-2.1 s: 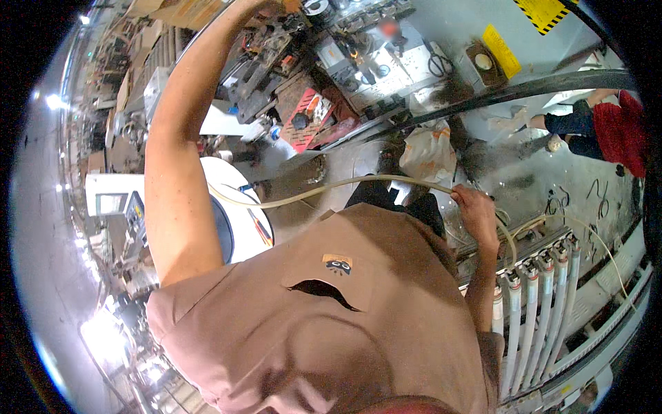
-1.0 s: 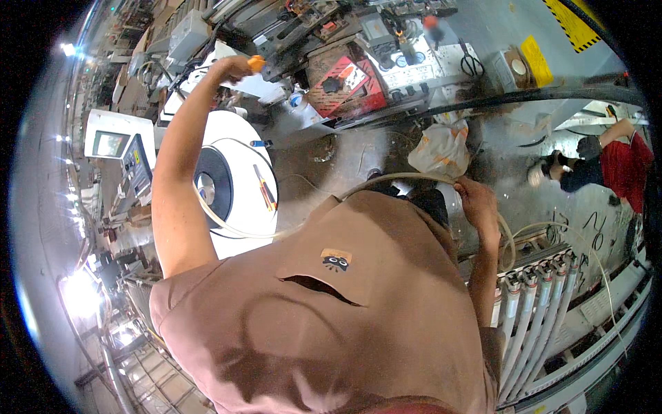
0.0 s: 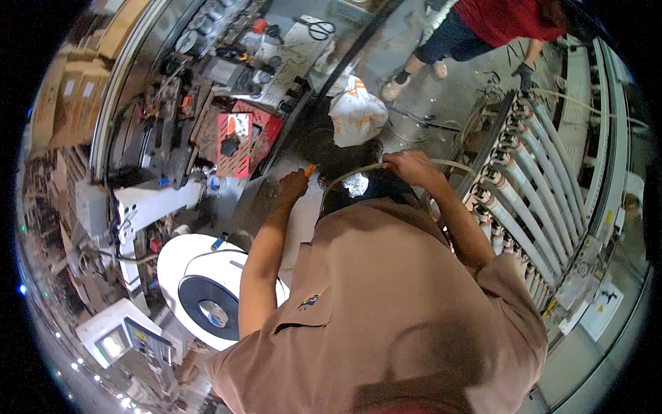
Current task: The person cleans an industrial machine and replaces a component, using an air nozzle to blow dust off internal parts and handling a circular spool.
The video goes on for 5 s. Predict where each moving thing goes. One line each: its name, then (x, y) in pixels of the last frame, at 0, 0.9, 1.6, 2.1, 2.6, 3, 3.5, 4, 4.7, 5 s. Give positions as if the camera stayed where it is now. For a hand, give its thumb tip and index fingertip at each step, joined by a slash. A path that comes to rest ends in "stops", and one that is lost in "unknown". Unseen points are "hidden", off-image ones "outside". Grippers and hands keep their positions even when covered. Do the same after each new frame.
orange utility knife: (309, 171) (381, 134) (403, 92) (441, 56) (477, 26) hidden hidden hidden hidden hidden
beige edge banding strip: (440, 162) (454, 169) (496, 136) (493, 81) (509, 42) (462, 5) hidden hidden hidden hidden
red and black utility knife: (261, 275) (261, 275) (261, 275) (261, 275) (261, 275) (261, 275) (249, 282) (270, 217) (319, 88) (316, 56)
dark edge banding roll: (212, 308) (212, 308) (212, 308) (212, 308) (212, 308) (212, 308) (212, 308) (203, 322) (197, 296) (201, 296)
left hand: (305, 178)/(300, 176) (362, 142)/(362, 137) (389, 102)/(391, 92) (421, 76)/(418, 68) (431, 70)/(417, 59) (358, 168)/(349, 169) (258, 264)/(256, 267) (253, 277)/(250, 283) (220, 281)/(228, 287) (216, 264)/(231, 275)
right hand: (389, 168)/(391, 164) (414, 161)/(416, 159) (451, 119)/(451, 116) (510, 87)/(510, 87) (530, 55)/(532, 56) (498, 28)/(511, 21) (390, 127)/(385, 120) (278, 210)/(272, 208) (320, 71)/(319, 78) (318, 45)/(314, 50)

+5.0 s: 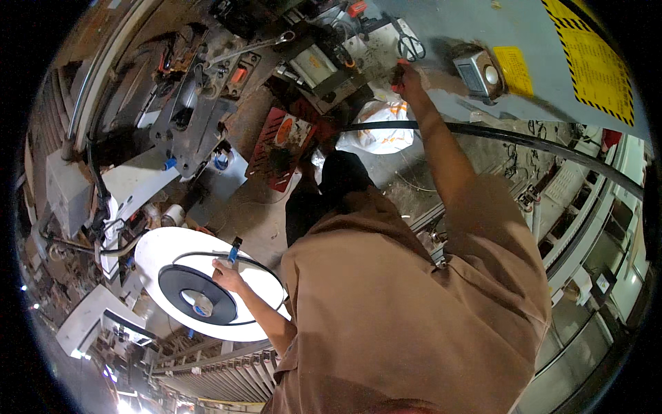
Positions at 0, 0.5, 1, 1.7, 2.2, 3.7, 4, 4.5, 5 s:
dark edge banding roll: (198, 296) (198, 300) (190, 311) (172, 346) (158, 350) (143, 342) (144, 340) (153, 333) (150, 338)
left hand: (213, 259)/(223, 267) (215, 251)/(211, 258) (195, 251)/(190, 249) (198, 232)/(192, 230) (188, 244)/(181, 243) (190, 226)/(184, 223) (199, 221)/(196, 221) (218, 206)/(212, 216) (230, 206)/(224, 213)
right hand: (402, 62)/(394, 64) (384, 45)/(390, 43) (433, 34)/(439, 37) (210, 245)/(191, 250) (189, 235)/(169, 242) (202, 167)/(192, 165) (226, 129)/(219, 123) (238, 90)/(242, 83) (227, 84)/(232, 73)

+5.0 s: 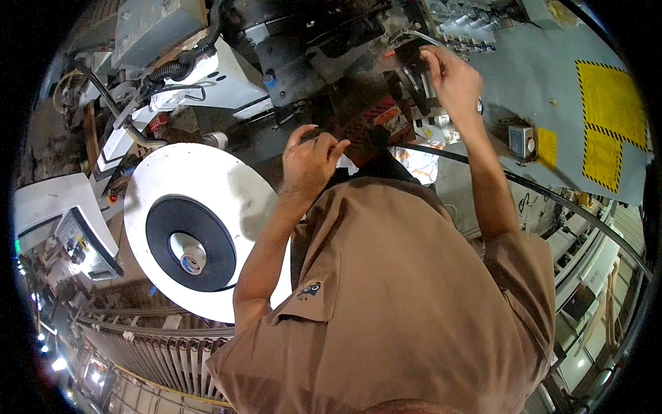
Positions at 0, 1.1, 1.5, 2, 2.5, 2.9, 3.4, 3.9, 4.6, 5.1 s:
dark edge banding roll: (190, 245) (242, 212) (284, 163) (225, 195) (213, 226) (216, 233) (218, 221) (221, 222) (227, 221) (225, 216)
left hand: (348, 145)/(332, 149) (364, 87)/(357, 88) (386, 80)/(374, 97) (299, 72)/(298, 58) (251, 75)/(258, 65) (247, 75)/(255, 73) (274, 79)/(269, 78) (275, 77)/(265, 74) (278, 72)/(273, 64) (275, 70)/(273, 63)
right hand: (425, 55)/(427, 51) (370, 85)/(359, 70) (416, 39)/(403, 38) (522, 63)/(501, 55) (434, 40)/(455, 18) (361, 108)/(361, 96) (333, 112)/(332, 103) (362, 98)/(379, 76) (358, 96)/(370, 72) (361, 99)/(370, 73)

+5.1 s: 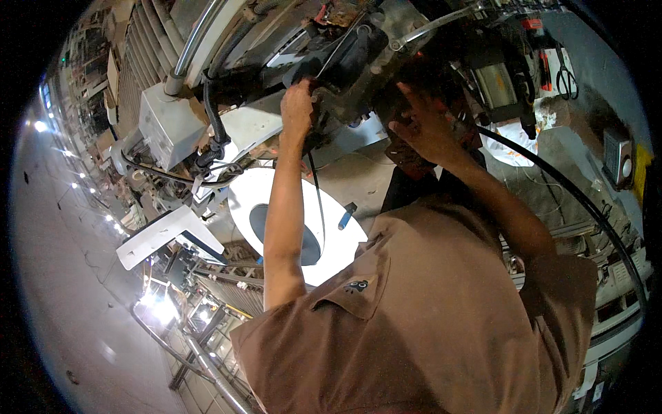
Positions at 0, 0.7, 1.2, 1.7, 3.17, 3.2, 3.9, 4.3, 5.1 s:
dark edge banding roll: (290, 236) (271, 229) (267, 226) (264, 228) (279, 237) (282, 237) (291, 231) (283, 235) (296, 236)
left hand: (311, 94)/(307, 86) (295, 59)/(323, 66) (308, 56)/(336, 65) (323, 43)/(350, 41) (282, 207)/(268, 209) (278, 205)/(265, 209) (248, 221)/(256, 230) (272, 210)/(265, 216) (254, 239)/(259, 247)
right hand: (392, 124)/(400, 85) (394, 137)/(399, 95) (395, 138)/(402, 97) (407, 131)/(410, 95) (428, 102)/(429, 72) (429, 101)/(430, 72) (425, 90)/(429, 67) (432, 97)/(435, 67) (424, 96)/(423, 65)

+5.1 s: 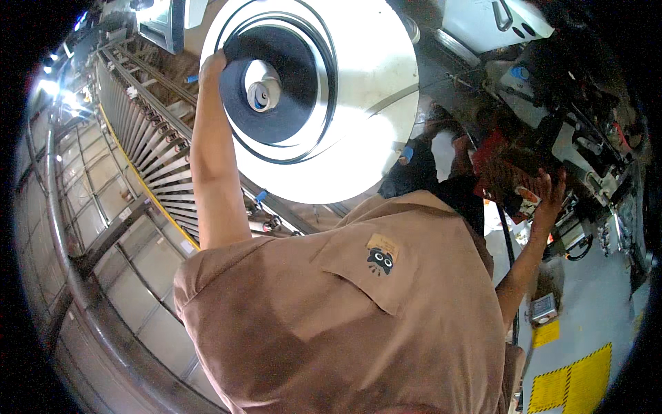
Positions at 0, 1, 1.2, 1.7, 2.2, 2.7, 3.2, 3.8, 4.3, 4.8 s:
dark edge banding roll: (267, 85) (290, 91) (293, 79) (275, 79) (295, 89) (275, 80) (297, 78) (279, 97) (278, 79) (297, 88)
left hand: (222, 47)/(213, 59) (289, 132)/(268, 129) (327, 135)/(302, 120) (281, 40)/(263, 30) (313, 146)/(291, 131) (267, 47)/(251, 42) (337, 130)/(310, 108) (264, 125)/(251, 119) (307, 50)/(280, 31) (309, 140)/(285, 126)
right hand: (546, 180)/(562, 170) (529, 182)/(544, 168) (538, 179)/(551, 169) (546, 183)/(562, 176) (541, 179)/(557, 173) (542, 185)/(551, 174) (536, 181)/(556, 173) (536, 184)/(552, 174) stops

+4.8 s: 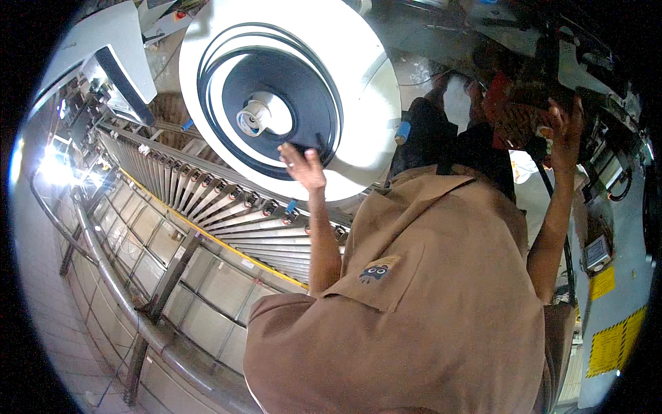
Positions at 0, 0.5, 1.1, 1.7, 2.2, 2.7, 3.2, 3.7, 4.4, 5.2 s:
dark edge banding roll: (274, 109) (250, 118) (248, 114) (317, 140) (344, 130) (422, 93) (436, 78) (328, 103) (421, 85) (432, 63)
left hand: (310, 150)/(284, 145) (225, 104)/(208, 107) (258, 60)/(222, 69) (535, 34)/(513, 11) outside outside/(567, 9) unknown
right hand: (559, 115)/(572, 97) (547, 115)/(576, 94) (543, 113)/(570, 93) (533, 99)/(562, 87) (522, 101)/(548, 82) (528, 115)/(549, 86) (536, 118)/(547, 88) (533, 120)/(557, 96) (529, 121)/(544, 88) (533, 128)/(527, 96)

